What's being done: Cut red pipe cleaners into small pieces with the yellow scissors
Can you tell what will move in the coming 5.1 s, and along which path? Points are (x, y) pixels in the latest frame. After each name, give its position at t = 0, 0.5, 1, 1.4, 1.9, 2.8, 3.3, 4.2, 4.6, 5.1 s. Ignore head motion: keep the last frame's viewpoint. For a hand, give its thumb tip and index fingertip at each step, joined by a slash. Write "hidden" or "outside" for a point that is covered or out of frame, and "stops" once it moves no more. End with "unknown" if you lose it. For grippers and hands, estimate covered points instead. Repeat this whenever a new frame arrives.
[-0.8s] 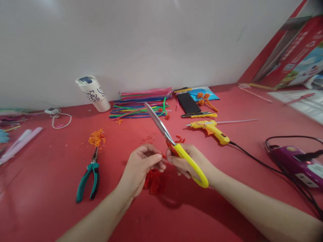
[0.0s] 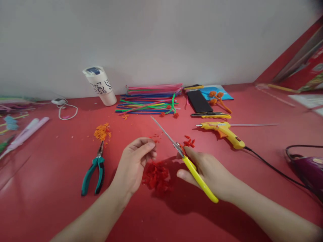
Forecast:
yellow-handled scissors: (184, 158) (179, 165) (179, 166) (178, 164) (186, 141) (189, 136) (182, 145) (179, 152) stops
short red pipe cleaner piece: (156, 141) (145, 137) (144, 136) (145, 136) (170, 152) hidden hidden hidden hidden hidden
short red pipe cleaner piece: hidden hidden hidden hidden hidden hidden hidden (172, 160) (172, 159) (167, 153)
left hand: (155, 144)/(154, 145) (149, 140)/(149, 143) (148, 141)/(149, 141) (148, 139)/(148, 140) (167, 153)/(169, 159) (160, 159)/(162, 159) (159, 159)/(161, 161) (175, 162)/(168, 157) (173, 162)/(172, 161) (168, 155)/(167, 157)
right hand: (174, 171)/(185, 165) (178, 169)/(184, 167) (176, 169)/(185, 169) (176, 167)/(185, 169) (175, 153)/(176, 152) (194, 145)/(202, 145) (188, 151)/(196, 152) (172, 163)/(182, 163) (175, 162)/(182, 162) (175, 160)/(187, 162)

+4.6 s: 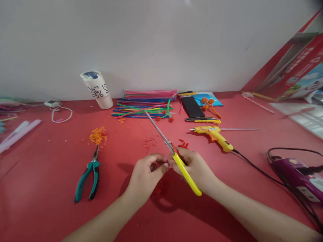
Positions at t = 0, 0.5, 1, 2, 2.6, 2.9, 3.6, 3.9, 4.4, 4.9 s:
yellow-handled scissors: (174, 155) (173, 155) (174, 165) (173, 167) (173, 165) (180, 152) (181, 155) (174, 162) (173, 166) (174, 167)
short red pipe cleaner piece: (168, 162) (163, 156) (142, 139) (140, 138) (140, 137) (159, 150) (170, 164) (149, 144) (141, 140) (140, 140)
left hand: (168, 165)/(168, 164) (163, 158)/(163, 160) (144, 144)/(144, 144) (142, 144)/(142, 142) (142, 143)/(143, 143) (160, 153)/(162, 157) (172, 169)/(171, 169) (152, 148)/(151, 149) (144, 145)/(144, 145) (143, 143)/(144, 143)
right hand: (170, 165)/(177, 165) (170, 163)/(181, 165) (172, 168)/(180, 164) (172, 171)/(181, 170) (172, 167)/(183, 169) (171, 157)/(174, 164) (172, 165)/(175, 166) (172, 168)/(183, 166) (172, 170)/(179, 166) (174, 169)/(180, 168)

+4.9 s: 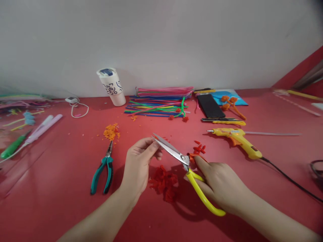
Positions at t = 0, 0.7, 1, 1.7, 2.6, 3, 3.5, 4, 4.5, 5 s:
yellow-handled scissors: (189, 171) (188, 170) (191, 158) (195, 158) (192, 166) (190, 170) (191, 171) (191, 170) (202, 153) (196, 156)
short red pipe cleaner piece: (155, 139) (154, 138) (172, 150) (184, 166) (160, 142) (155, 139) (155, 138) (154, 137) (177, 154) (187, 169)
left hand: (159, 143)/(160, 143) (158, 142)/(159, 142) (174, 154)/(175, 156) (187, 171)/(186, 174) (165, 146)/(164, 148) (158, 143)/(159, 143) (158, 143)/(159, 143) (158, 142)/(159, 141) (177, 158)/(178, 162) (189, 175)/(186, 173)
right hand: (189, 172)/(197, 172) (188, 174)/(199, 174) (186, 165)/(195, 171) (189, 170)/(191, 171) (189, 169)/(199, 167) (189, 173)/(197, 171) (190, 173)/(199, 175) (189, 172)/(199, 174) (189, 161)/(190, 163) (191, 171)/(198, 172)

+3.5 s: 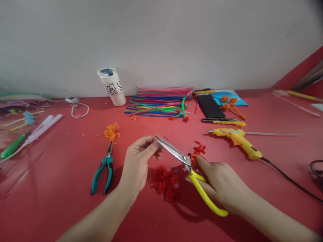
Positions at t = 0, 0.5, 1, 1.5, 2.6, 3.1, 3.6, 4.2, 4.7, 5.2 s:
yellow-handled scissors: (191, 171) (191, 170) (202, 153) (196, 156) (190, 169) (190, 171) (190, 170) (192, 166) (211, 151) (206, 156)
short red pipe cleaner piece: (155, 138) (155, 137) (177, 154) (187, 169) (158, 141) (155, 139) (155, 138) (158, 139) (187, 166) (185, 163)
left hand: (159, 143)/(160, 143) (159, 142)/(160, 141) (178, 158)/(179, 162) (190, 175)/(187, 173) (160, 145)/(158, 146) (159, 143)/(159, 145) (159, 143)/(159, 145) (161, 143)/(160, 145) (188, 169)/(189, 176) (187, 168)/(184, 170)
right hand: (190, 173)/(199, 175) (190, 172)/(199, 175) (190, 161)/(190, 163) (191, 171)/(199, 172) (190, 173)/(196, 168) (190, 174)/(197, 172) (190, 173)/(198, 173) (188, 170)/(200, 174) (191, 162)/(189, 162) (190, 162)/(197, 169)

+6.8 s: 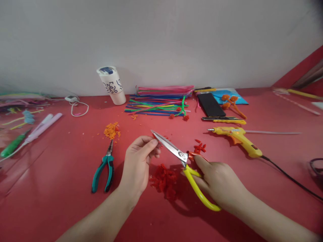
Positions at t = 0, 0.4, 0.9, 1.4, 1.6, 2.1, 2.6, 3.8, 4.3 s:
yellow-handled scissors: (186, 167) (204, 146) (196, 153) (209, 146) (210, 134) (208, 136) (201, 142) (190, 164) (190, 168)
short red pipe cleaner piece: (154, 136) (183, 159) (186, 165) (193, 158) hidden hidden hidden hidden hidden
short red pipe cleaner piece: hidden hidden hidden hidden hidden hidden hidden (163, 141) (157, 137)
left hand: (157, 141)/(156, 143) (181, 164)/(181, 167) (182, 169)/(185, 173) (170, 155)/(170, 164) (164, 150)/(160, 158) (162, 158)/(171, 157) (168, 169)/(171, 173) (165, 145)/(163, 144) (157, 140)/(158, 139)
right hand: (186, 169)/(197, 172) (188, 158)/(190, 158) (192, 168)/(195, 168) (199, 159)/(201, 159) (209, 145)/(217, 150) (205, 147)/(208, 150) (200, 153)/(208, 157) (189, 170)/(198, 168) (190, 172)/(197, 169)

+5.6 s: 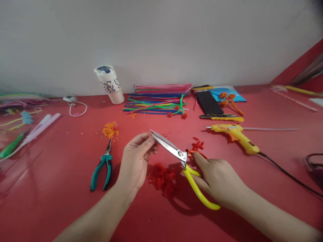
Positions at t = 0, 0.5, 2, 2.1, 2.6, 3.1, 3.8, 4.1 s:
yellow-handled scissors: (186, 167) (186, 163) (186, 165) (186, 165) (186, 165) (186, 166) (201, 147) (201, 144)
short red pipe cleaner piece: (152, 134) (154, 134) (154, 135) (153, 135) (153, 135) (152, 134) (187, 165) (184, 159)
left hand: (154, 138)/(154, 137) (156, 139)/(156, 139) (157, 139)/(158, 139) (157, 139)/(158, 140) (157, 139)/(158, 140) (156, 139)/(157, 138) (188, 168)/(187, 170) (184, 163)/(184, 166)
right hand: (185, 170)/(195, 169) (184, 166)/(197, 169) (184, 169)/(193, 166) (184, 170)/(194, 166) (186, 169)/(194, 167) (186, 167)/(196, 169) (186, 161)/(190, 161) (188, 158)/(187, 157)

